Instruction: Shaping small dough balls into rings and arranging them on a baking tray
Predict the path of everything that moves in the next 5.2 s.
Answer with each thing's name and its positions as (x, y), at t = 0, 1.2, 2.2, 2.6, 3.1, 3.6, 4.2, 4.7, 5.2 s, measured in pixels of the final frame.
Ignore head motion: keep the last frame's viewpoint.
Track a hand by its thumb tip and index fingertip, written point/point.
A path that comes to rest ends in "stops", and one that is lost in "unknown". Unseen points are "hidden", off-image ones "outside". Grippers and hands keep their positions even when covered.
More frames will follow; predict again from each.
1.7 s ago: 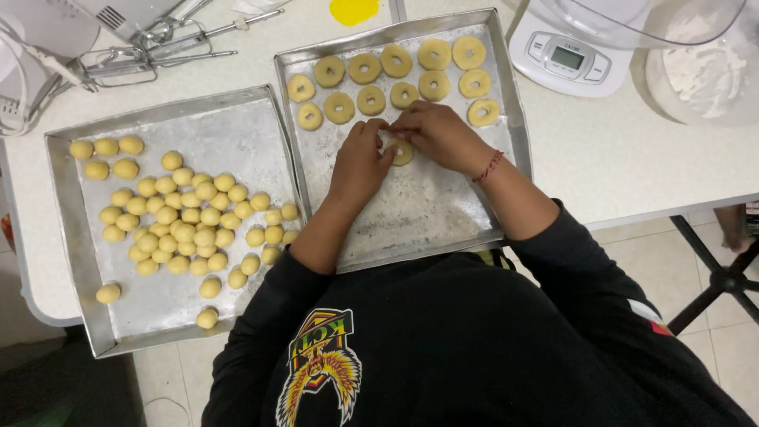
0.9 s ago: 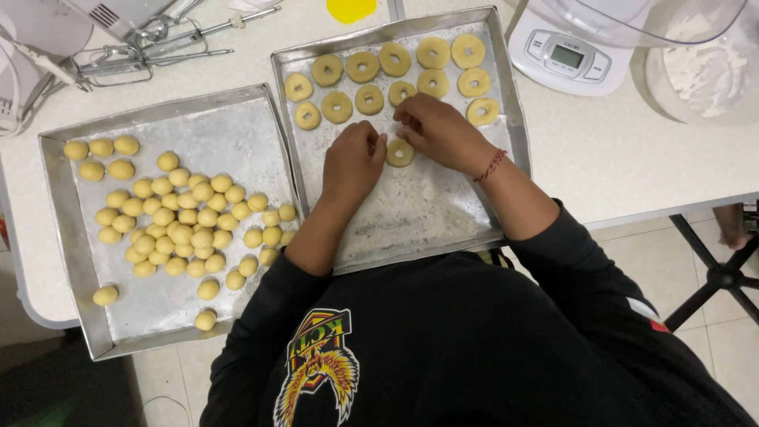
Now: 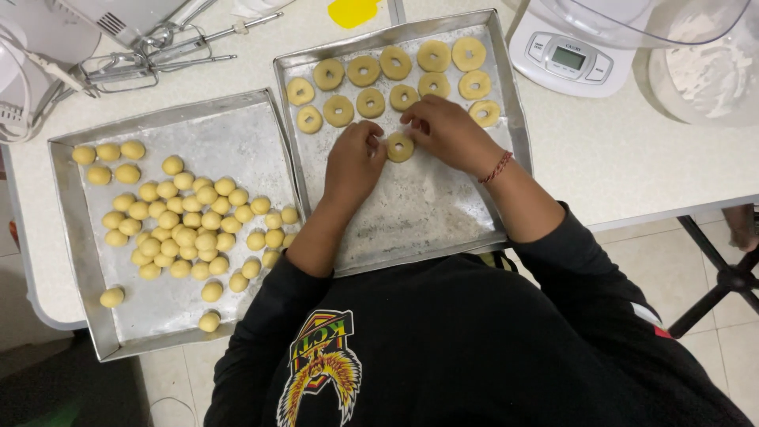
pale yellow dough ring: (400, 147) (394, 150) (391, 136) (390, 136) (444, 124) (442, 120) (438, 118) (444, 115) (444, 115)
small yellow dough piece: (224, 186) (224, 186) (224, 186) (224, 186) (224, 186) (224, 186) (289, 182) (345, 178) (413, 180)
left hand: (383, 146)/(380, 136) (379, 140)/(376, 137) (376, 145)/(395, 125) (388, 131)/(390, 130) (378, 127)/(380, 126) (368, 125)/(375, 123) (225, 181)/(227, 169) (352, 180)/(345, 175) (336, 122)/(345, 122)
right hand: (410, 136)/(407, 125) (402, 145)/(401, 136) (397, 128)/(402, 129) (392, 140)/(396, 140) (444, 121)/(441, 111) (442, 129)/(450, 128) (430, 139)/(436, 117) (463, 122)/(472, 103) (381, 140)/(377, 95)

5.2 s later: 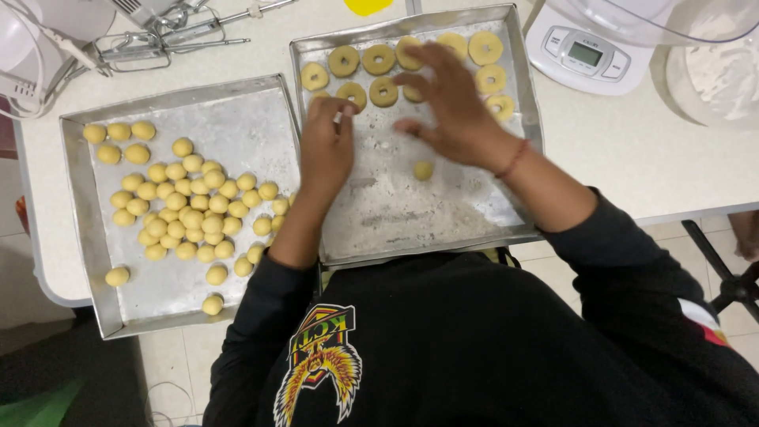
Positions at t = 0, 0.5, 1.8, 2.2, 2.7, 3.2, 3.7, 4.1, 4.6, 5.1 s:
small yellow dough piece: (422, 171) hidden (414, 124) (402, 126) (404, 113) stops
left hand: (347, 108)/(356, 109) (307, 93)/(322, 92) (417, 125)/(412, 116) (407, 128)/(372, 90) (411, 121)/(401, 101) (403, 116)/(398, 106) (403, 116)/(401, 111) (402, 117)/(396, 113) (399, 119)/(397, 114) (400, 112)/(401, 111)
right hand: (392, 128)/(390, 82) (344, 184)/(338, 120) (443, 57)/(421, 79) (401, 124)/(408, 116) (401, 125)/(405, 112) (403, 118)/(405, 109) (401, 119)/(401, 113) (399, 117)/(401, 111) (398, 120)/(399, 117) (404, 114)/(402, 111)

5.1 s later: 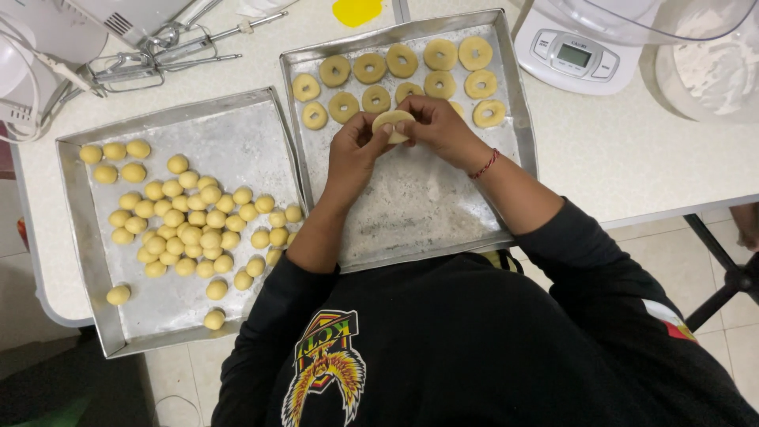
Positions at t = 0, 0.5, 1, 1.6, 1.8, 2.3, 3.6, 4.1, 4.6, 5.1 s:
small yellow dough piece: (394, 126) (388, 125) (388, 128) (391, 125) (392, 127) (389, 127) (395, 149) stops
left hand: (391, 124)/(392, 122) (384, 121)/(384, 117) (391, 129)/(394, 124) (386, 125)/(390, 121) (388, 128)/(392, 124) (390, 128)/(389, 123) (381, 141)/(379, 133) (379, 146)/(376, 121) (380, 146)/(383, 127) (383, 145)/(378, 133)
right hand: (396, 125)/(393, 121) (388, 128)/(392, 124) (394, 126)/(393, 125) (387, 135)/(390, 119) (392, 130)/(395, 119) (393, 128)/(391, 118) (409, 130)/(404, 122) (400, 150)/(396, 138) (402, 142)/(405, 136) (399, 148)/(402, 134)

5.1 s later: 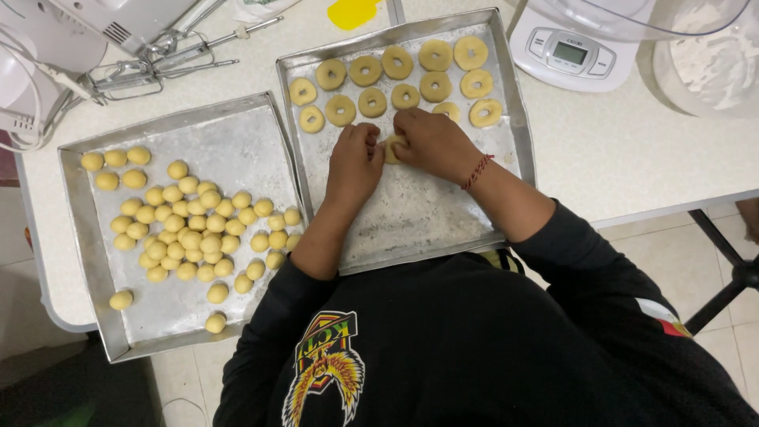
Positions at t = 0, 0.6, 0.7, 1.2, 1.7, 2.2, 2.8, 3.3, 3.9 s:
left hand: (381, 146)/(376, 133) (377, 144)/(375, 133) (382, 147)/(374, 136) (384, 157)/(379, 148) (363, 136)/(366, 121) (358, 135)/(367, 123) (372, 145)/(373, 142) (359, 147)/(365, 135) (380, 152)/(392, 138)
right hand: (397, 149)/(400, 135) (395, 146)/(399, 140) (398, 139)/(403, 134) (398, 155)/(394, 142) (406, 130)/(405, 120) (400, 133)/(400, 130) (406, 133)/(399, 122) (378, 181)/(371, 136) (405, 123)/(396, 113)

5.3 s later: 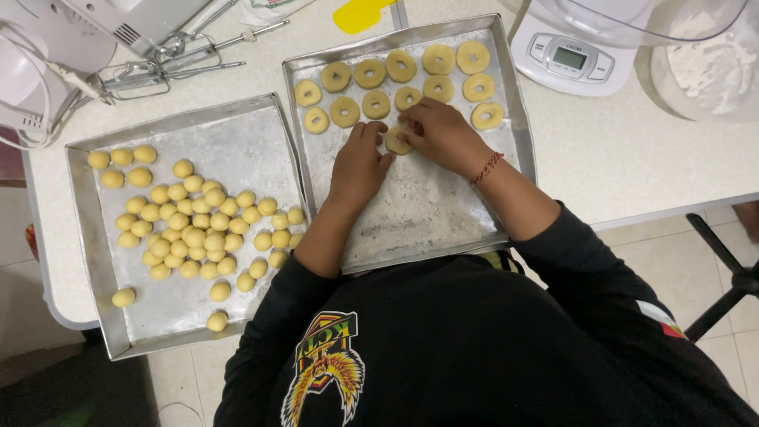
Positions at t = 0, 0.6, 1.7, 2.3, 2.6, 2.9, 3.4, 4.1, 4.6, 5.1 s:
small yellow dough piece: (398, 140) (411, 131) (408, 126) (408, 126) (408, 126) (408, 126) (408, 126) hidden hidden hidden
small yellow dough piece: (295, 216) (295, 216) (284, 207) (416, 181) hidden hidden hidden (394, 139) (390, 133) (393, 129)
left hand: (390, 158)/(386, 133) (385, 151)/(381, 135) (286, 218)/(284, 207) (373, 173)/(373, 159) (319, 150)/(317, 147) (312, 131)/(312, 128) (377, 151)/(363, 144) (397, 140)/(394, 133) (390, 132)/(387, 126) (395, 137)/(389, 132)
right hand: (408, 135)/(404, 122) (411, 125)/(412, 118) (443, 102)/(438, 100) (375, 132)/(373, 115) (340, 190)/(336, 143) (339, 206)/(324, 145) (404, 86)/(373, 67) (392, 141)/(395, 126) (393, 144)/(394, 130) (391, 135)/(394, 127)

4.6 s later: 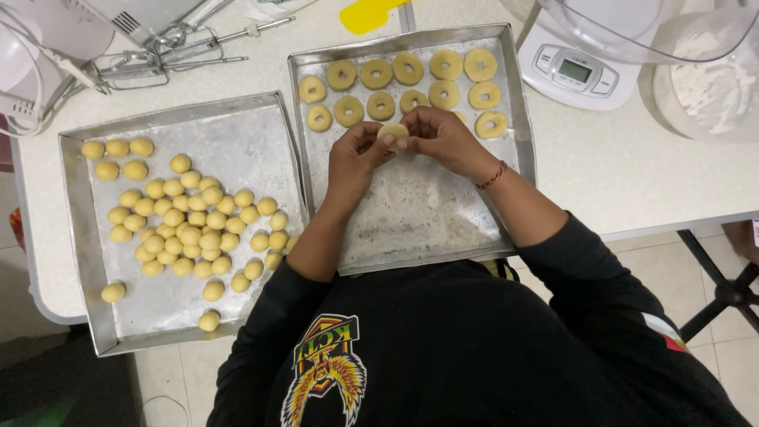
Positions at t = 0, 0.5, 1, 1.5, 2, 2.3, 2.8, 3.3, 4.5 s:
left hand: (393, 134)/(390, 129) (398, 140)/(392, 134) (398, 141)/(393, 137) (392, 135)/(390, 129) (394, 137)/(387, 133) (397, 137)/(394, 136) (396, 133)/(393, 127) (405, 139)/(400, 141) (377, 133)/(374, 121)
right hand: (395, 147)/(397, 132) (394, 138)/(397, 130) (398, 140)/(402, 134) (396, 138)/(395, 131) (395, 139)/(396, 131) (399, 141)/(398, 137) (399, 133)/(399, 129) (397, 132)/(399, 130) (399, 134)/(403, 114)

